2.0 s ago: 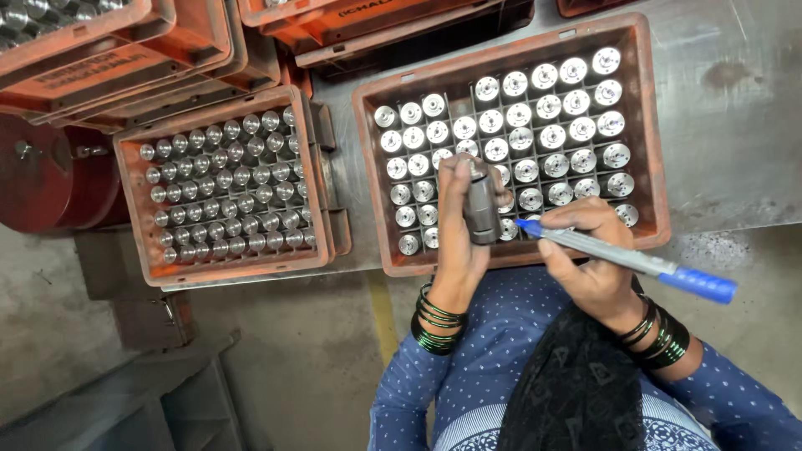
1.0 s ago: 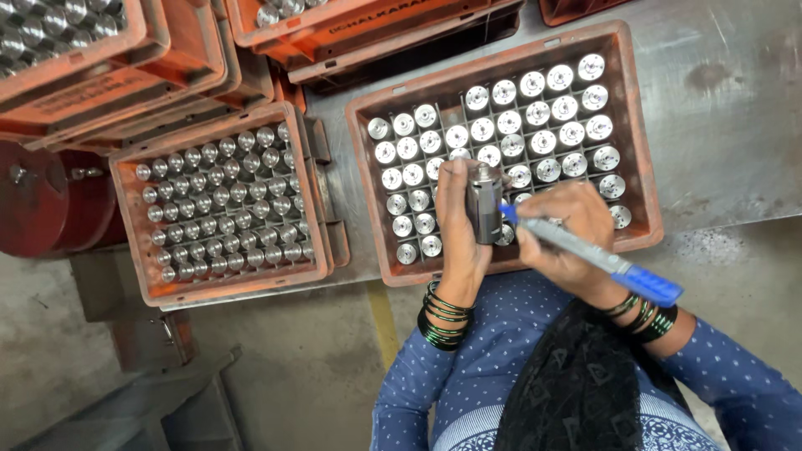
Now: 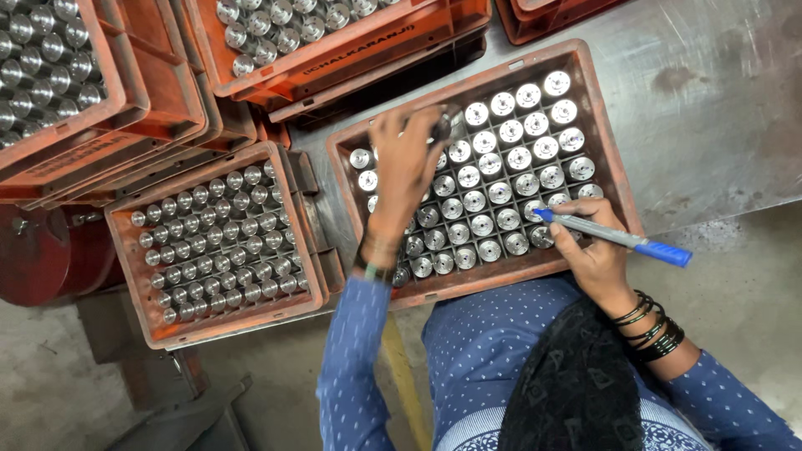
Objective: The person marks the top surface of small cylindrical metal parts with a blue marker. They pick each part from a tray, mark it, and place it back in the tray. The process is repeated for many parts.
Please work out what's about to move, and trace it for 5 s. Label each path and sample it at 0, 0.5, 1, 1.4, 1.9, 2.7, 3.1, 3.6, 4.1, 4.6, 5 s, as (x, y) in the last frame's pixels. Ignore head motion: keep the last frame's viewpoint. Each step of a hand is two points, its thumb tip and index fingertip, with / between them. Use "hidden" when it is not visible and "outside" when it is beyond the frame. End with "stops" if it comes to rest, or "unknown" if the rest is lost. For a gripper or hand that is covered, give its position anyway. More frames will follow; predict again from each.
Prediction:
blue permanent marker: (612, 236) (572, 262) (552, 270) (554, 247) (595, 209) (579, 204) (521, 221) (521, 214) (526, 209) (587, 176) (584, 167)
steel cylindrical part: (444, 127) (467, 222) (471, 226) (477, 215) (445, 116) (438, 102) stops
steel cylindrical part: (476, 114) (476, 114) (476, 114) (476, 114) (476, 114) (396, 153) (421, 200) (436, 202) (446, 190) (450, 170) (463, 180)
left hand: (450, 140)/(440, 110) (438, 195)/(467, 200) (440, 195)/(466, 195) (439, 182)/(464, 186) (464, 114)/(441, 82) (374, 129)/(371, 114) (382, 166)/(411, 165) (397, 158)/(430, 159) (409, 144)/(443, 150) (401, 142)/(446, 131) (426, 140)/(452, 135)
right hand: (548, 218)/(562, 203) (506, 250)/(519, 234) (492, 249)/(500, 241) (495, 230)/(503, 221) (534, 194)/(548, 177) (521, 193)/(534, 177) (457, 214)/(467, 198) (456, 201)/(464, 190) (467, 192)/(474, 181) (523, 159)/(541, 147) (530, 144)/(546, 137)

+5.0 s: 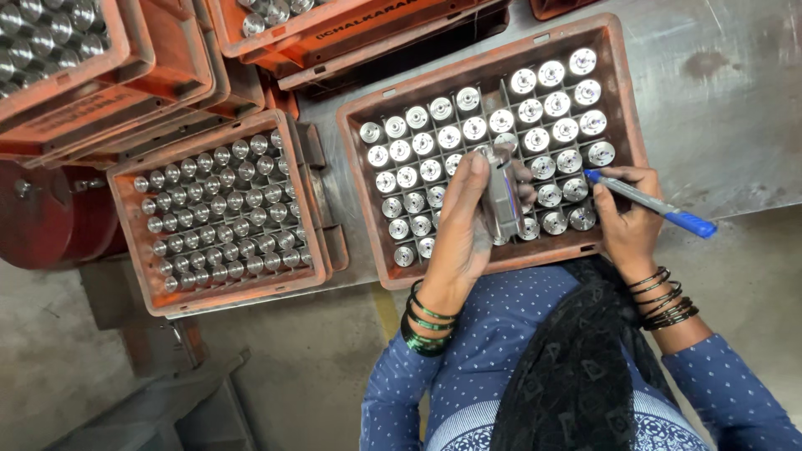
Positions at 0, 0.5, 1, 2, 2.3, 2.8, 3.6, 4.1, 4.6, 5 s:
blue permanent marker: (649, 203) (665, 203) (663, 205) (606, 265) (599, 279) (622, 254) (724, 149) (704, 156) (731, 151) (728, 140)
steel cylindrical part: (503, 198) (491, 81) (494, 79) stops
steel cylindrical part: (523, 81) (523, 81) (518, 85) (481, 210) (477, 209) (499, 196) (517, 106) (529, 43) stops
steel cylindrical part: (551, 74) (551, 74) (551, 74) (551, 74) (551, 74) (551, 74) (587, 31) outside (597, 20) outside
left hand: (478, 161)/(506, 155) (540, 74)/(527, 33) (555, 67)/(587, 41) (466, 183)/(471, 170) (442, 165)/(474, 164) (470, 139)/(501, 146) (598, 7)/outside (580, 38)/outside (600, 12)/outside (624, 19)/outside
right hand: (588, 169)/(608, 163) (607, 161)/(628, 149) (606, 160)/(620, 150) (515, 228)/(530, 215) (507, 237)/(520, 228) (547, 213)/(561, 199) (648, 113)/(670, 95) (630, 121)/(653, 106) (657, 102)/(681, 86) (653, 102)/(673, 87)

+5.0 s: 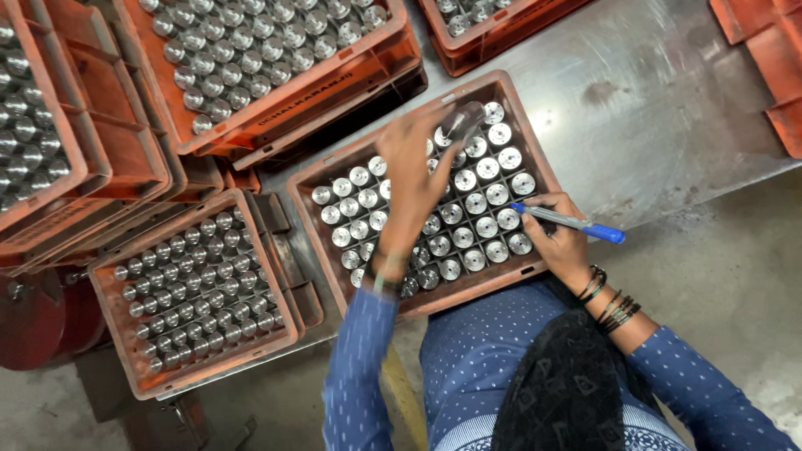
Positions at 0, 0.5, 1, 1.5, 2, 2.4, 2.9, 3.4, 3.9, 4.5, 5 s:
blue permanent marker: (568, 222) (544, 253) (501, 342) (481, 323) (479, 312) (466, 169) (463, 110) (455, 134) (492, 219) (473, 303) (473, 325)
steel cylindrical part: (462, 123) (408, 275) (397, 308) (397, 294) (407, 263) (430, 184) (438, 115) (423, 135) stops
steel cylindrical part: (493, 113) (493, 113) (493, 113) (493, 113) (493, 113) (493, 113) (492, 109) (491, 104) (448, 200) (426, 253) (418, 251)
left hand: (471, 141)/(449, 103) (387, 243)/(410, 240) (368, 277)/(394, 269) (358, 259)/(396, 257) (373, 225)/(397, 218) (393, 192)/(393, 181) (377, 206)/(375, 197) (387, 220)/(393, 212) (375, 175)/(415, 180) (368, 237)/(379, 225) (362, 226)/(384, 222)
right hand: (509, 197)/(522, 184) (482, 248)/(493, 233) (433, 325)/(441, 312) (420, 303)/(424, 299) (424, 284)/(422, 278) (415, 169)/(439, 143) (425, 120)/(440, 85) (436, 125)/(424, 111) (439, 223)/(449, 180) (408, 272)/(407, 261) (414, 288)/(415, 279)

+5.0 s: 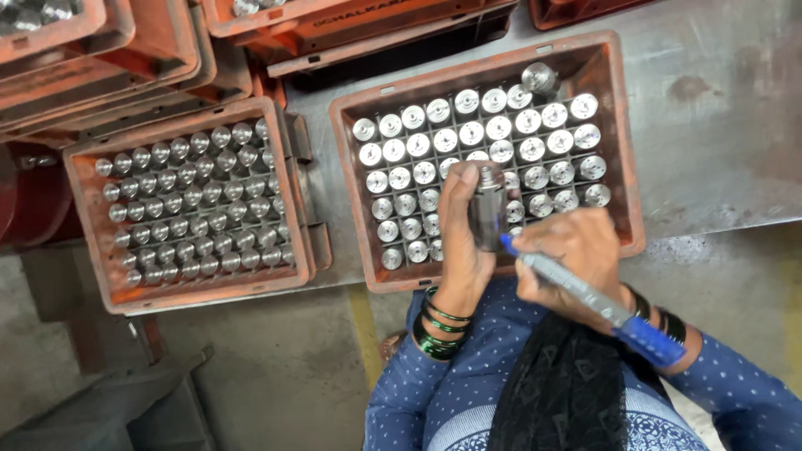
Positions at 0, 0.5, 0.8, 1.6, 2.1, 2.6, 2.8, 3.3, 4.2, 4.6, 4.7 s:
blue permanent marker: (591, 298) (616, 249) (636, 126) (595, 84) (590, 122) (627, 294) (629, 274) (617, 272) (639, 126) (611, 109) (607, 112)
steel cylindrical part: (489, 210) (498, 204) (556, 125) (580, 72) stops
steel cylindrical part: (584, 106) (584, 106) hidden hidden (580, 113) (494, 188) (493, 203) (491, 202) (557, 123) (591, 94) (590, 96)
left hand: (466, 169)/(487, 170) (482, 155)/(495, 155) (484, 145)/(475, 128) (437, 173)/(437, 160) (468, 177)/(474, 166) (462, 156)/(501, 159) (473, 166)/(501, 167) (465, 163)/(499, 163) (498, 115)/(499, 107) (463, 135)/(463, 130) (464, 141)/(463, 133)
right hand: (517, 248)/(531, 239) (549, 209)/(570, 188) (567, 117)/(619, 87) (538, 76)/(577, 38) (540, 131)/(566, 88) (561, 273)/(597, 215) (537, 233)/(558, 214) (527, 223)/(547, 219) (576, 117)/(619, 94) (593, 91)/(596, 71) (594, 94)/(578, 71)

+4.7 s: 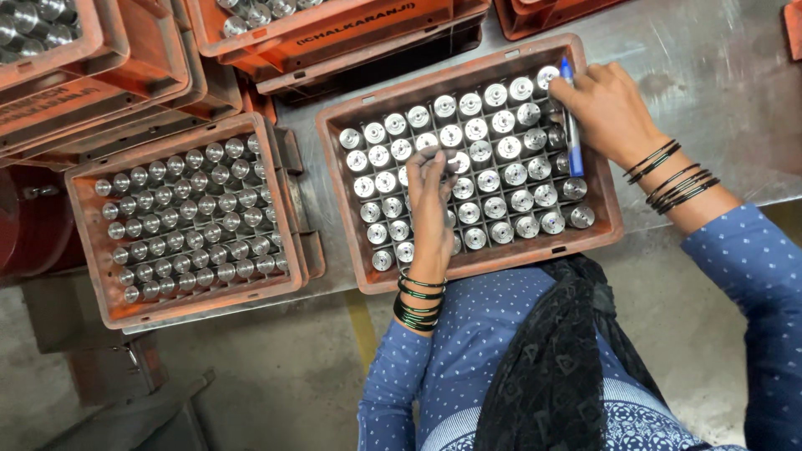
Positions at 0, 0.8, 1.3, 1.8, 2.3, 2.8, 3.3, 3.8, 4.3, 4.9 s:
blue permanent marker: (570, 118) (591, 254) (612, 249) (579, 260) (579, 287) (600, 199) (574, 92) (525, 112) (552, 215) (604, 210)
steel cylindrical part: (529, 114) (494, 192) (480, 221) (462, 231) (463, 226) (489, 204) (549, 88) (539, 94) (530, 100) (530, 100)
steel cylindrical part: (504, 121) (504, 121) (504, 121) (504, 121) (504, 121) (504, 121) (504, 121) (511, 115) (476, 171) (470, 195)
left hand: (437, 151)/(437, 144) (460, 158)/(501, 163) (460, 190)/(484, 181) (437, 190)/(472, 197) (440, 178)/(477, 185) (477, 148)/(484, 132) (412, 145)/(411, 134) (403, 155)/(406, 143) (442, 118)/(481, 120) (445, 147)/(466, 150)
right hand: (557, 102)/(540, 81) (525, 239)/(571, 205) (535, 231)/(552, 210) (498, 243)/(509, 228) (508, 257)/(523, 245) (536, 192)/(554, 159) (530, 92)/(558, 56) (484, 118)/(506, 75) (500, 217)/(520, 181) (508, 190)/(523, 171)

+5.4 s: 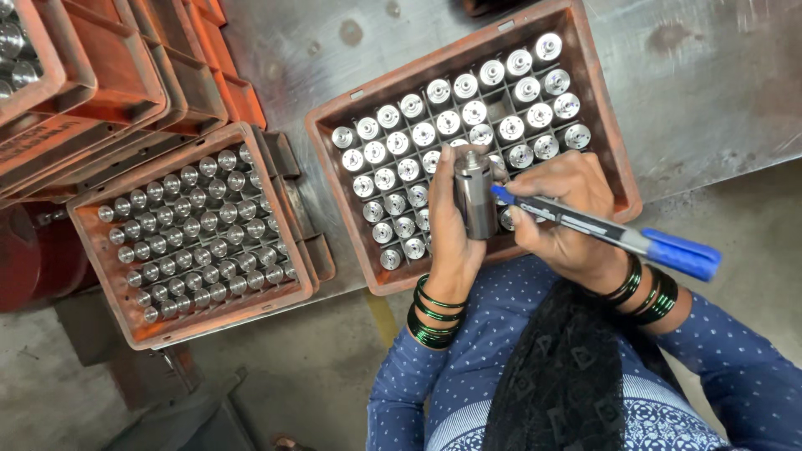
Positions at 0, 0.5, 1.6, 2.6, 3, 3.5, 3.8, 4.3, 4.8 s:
blue permanent marker: (605, 231) (579, 253) (501, 126) (571, 257) (571, 279) (608, 255) (634, 274) (661, 208) (618, 212)
steel cylindrical part: (475, 198) (471, 191) hidden (492, 111) stops
steel cylindrical part: (474, 113) (474, 113) (474, 113) (475, 191) (476, 200) (484, 202) (481, 202) (484, 197) (483, 209)
left hand: (441, 153)/(480, 153) (435, 146)/(468, 149) (394, 164)/(401, 151) (430, 170)/(457, 167) (442, 177)/(460, 170) (429, 168)/(467, 169) (430, 161)/(470, 165) (446, 183)/(459, 166) (444, 195)/(460, 172)
right hand: (509, 212)/(525, 200) (502, 219)/(508, 203) (467, 121)/(475, 92) (492, 230)/(507, 202) (486, 242)/(499, 232) (503, 218)/(517, 207) (521, 240)/(535, 226) (565, 198)/(589, 181) (552, 183)/(563, 164)

